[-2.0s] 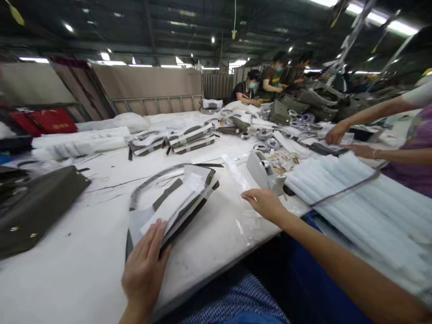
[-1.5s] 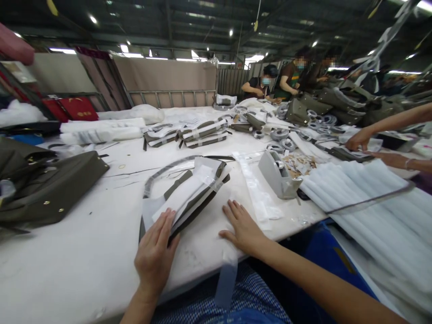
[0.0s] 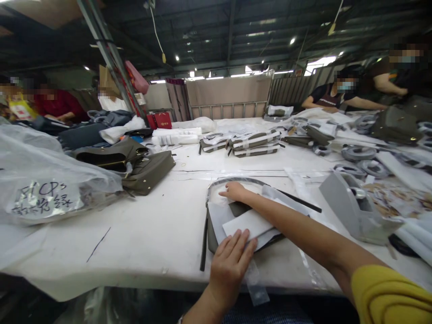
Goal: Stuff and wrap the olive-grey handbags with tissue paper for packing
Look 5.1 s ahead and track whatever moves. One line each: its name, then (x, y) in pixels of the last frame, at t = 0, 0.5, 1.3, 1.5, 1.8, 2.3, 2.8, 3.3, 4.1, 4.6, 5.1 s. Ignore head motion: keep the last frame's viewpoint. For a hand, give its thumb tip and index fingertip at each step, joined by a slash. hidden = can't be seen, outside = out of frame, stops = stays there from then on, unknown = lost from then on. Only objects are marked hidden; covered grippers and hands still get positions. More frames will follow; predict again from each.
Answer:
olive-grey handbag wrapped in white tissue: (248, 225) (251, 229) (254, 228) (258, 225) (258, 225) (259, 222) (257, 224) (256, 226) (257, 217) stops
narrow white tissue band: (251, 270) (257, 278) (227, 199) (233, 214) (235, 224) (238, 223) (242, 232) (240, 235) (236, 222) (235, 219) (234, 218)
left hand: (247, 252)/(256, 241) (253, 259)/(262, 248) (253, 259)/(262, 249) (253, 259)/(262, 248) (252, 260)/(256, 248) (248, 262)/(244, 247) (248, 261)/(250, 243) (246, 261)/(253, 246) (242, 248)/(246, 231) (240, 246)/(244, 227) (239, 242)/(243, 225)
right hand: (219, 194)/(223, 191) (219, 193)/(224, 194) (219, 191)/(219, 196) (228, 214)/(223, 215) (244, 236)/(232, 238) (257, 249)/(245, 246) (251, 225)/(247, 224) (236, 221)/(229, 221) (254, 294)/(242, 271) (247, 284)/(236, 257) (241, 259)/(238, 256)

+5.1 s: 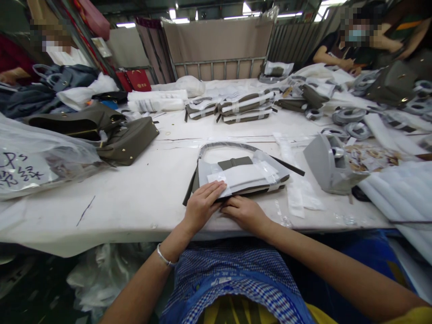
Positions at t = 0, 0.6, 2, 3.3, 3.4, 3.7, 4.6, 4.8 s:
small piece of clear tape: hidden hidden hidden hidden hidden hidden (345, 155) (358, 151)
right hand: (224, 214)/(222, 212) (230, 206)/(220, 206) (237, 209)/(228, 210) (221, 182)/(224, 181) (221, 181)/(224, 180) (224, 175)/(225, 175) (343, 148)/(344, 154) (368, 148)/(364, 151)

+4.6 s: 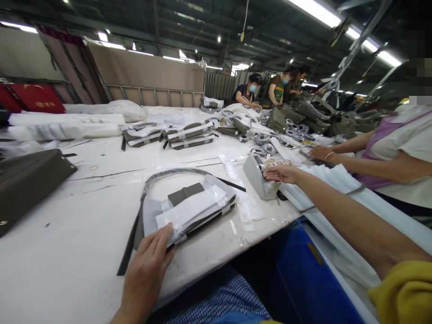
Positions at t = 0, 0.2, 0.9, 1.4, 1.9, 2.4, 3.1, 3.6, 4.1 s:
olive-grey handbag wrapped in white tissue: (187, 210) (188, 208) (187, 209) (186, 209) (188, 210) (182, 209) stops
narrow white tissue band: (171, 222) (172, 221) (170, 221) (170, 223) (171, 225) (164, 221) stops
small piece of clear tape: (266, 170) (271, 166) (279, 194) (289, 197) (208, 221) (168, 228) (168, 229) (166, 228) (165, 224)
left hand: (171, 243)/(174, 225) (172, 244)/(173, 226) (171, 243)/(171, 225) (171, 242)/(171, 224) (169, 247)/(172, 227) (170, 246)/(170, 229) stops
right hand: (263, 165)/(265, 169) (275, 164)/(274, 166) (278, 193)/(281, 197) (291, 201)/(287, 200) (210, 227)/(214, 223) (176, 239)/(176, 230) (177, 232)/(178, 229) (172, 225)/(176, 225) (172, 223)/(173, 221)

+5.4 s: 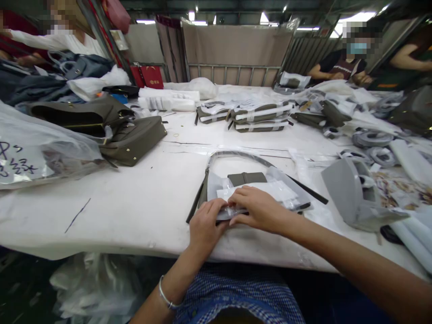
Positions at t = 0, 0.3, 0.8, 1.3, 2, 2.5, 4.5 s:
olive-grey handbag wrapped in white tissue: (251, 193) (254, 192) (257, 195) (257, 195) (256, 196) (260, 196) (300, 143)
narrow white tissue band: (228, 195) (227, 199) (232, 202) (233, 200) (232, 203) (235, 203) hidden
left hand: (229, 217)/(226, 205) (222, 217)/(226, 204) (226, 221)/(229, 202) (225, 220)/(229, 212) (227, 219)/(234, 215) (223, 218)/(233, 211) (254, 116)/(245, 132)
right hand: (231, 218)/(231, 206) (231, 218)/(228, 209) (248, 220)/(239, 207) (250, 219)/(246, 211) (248, 218)/(239, 219) (272, 218)/(260, 210) (381, 127)/(375, 128)

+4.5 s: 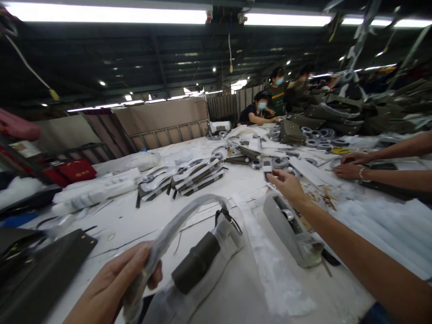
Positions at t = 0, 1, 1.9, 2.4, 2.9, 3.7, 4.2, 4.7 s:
olive-grey handbag wrapped in white tissue: (199, 265) outside (175, 299) (173, 297) (172, 296) outside outside outside
coiled shoulder strap wrapped in tissue: (268, 168) (169, 267) (142, 284) (146, 282) (151, 280) (147, 291) stops
left hand: (148, 254)/(152, 262) (152, 273)/(161, 277) (123, 279)/(129, 262) unknown
right hand: (269, 175)/(269, 172) (156, 298)/(152, 285) (255, 192)/(256, 189) (251, 196)/(251, 192) (244, 187)/(244, 183) (234, 211)/(233, 206) (240, 202)/(240, 198) (236, 207)/(237, 202)

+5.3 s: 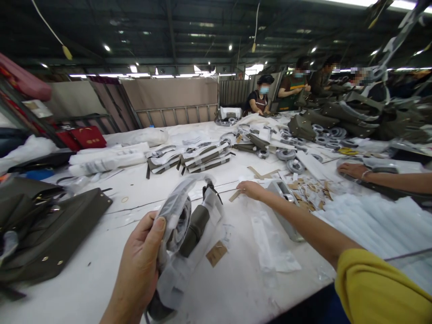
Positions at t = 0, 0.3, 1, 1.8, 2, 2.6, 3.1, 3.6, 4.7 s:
olive-grey handbag wrapped in white tissue: (190, 241) (189, 243) (186, 264) (188, 284) (183, 288) (183, 278) (181, 284) (187, 274) (196, 286)
coiled shoulder strap wrapped in tissue: (178, 223) (177, 223) (175, 228) (180, 231) (176, 236) (181, 233) (178, 233) (178, 232) (188, 229)
long brown paper strip: (235, 195) (235, 194) (236, 223) (185, 227) (186, 239) (186, 231) (179, 232) (177, 230) (177, 226)
left hand: (165, 216)/(167, 217) (165, 218)/(167, 219) (165, 221)/(166, 230) (176, 234)/(180, 227) (172, 235)/(178, 223) (176, 229)/(139, 197) (174, 233)/(172, 225) (177, 234)/(172, 217) (178, 254)/(184, 226)
right hand: (238, 193)/(237, 190) (236, 191)/(237, 189) (238, 217)/(232, 210) (183, 236)/(179, 234) (183, 250)/(176, 243) (182, 230)/(178, 242) (194, 248)/(183, 224) (184, 234)/(180, 216) (182, 240)/(187, 237)

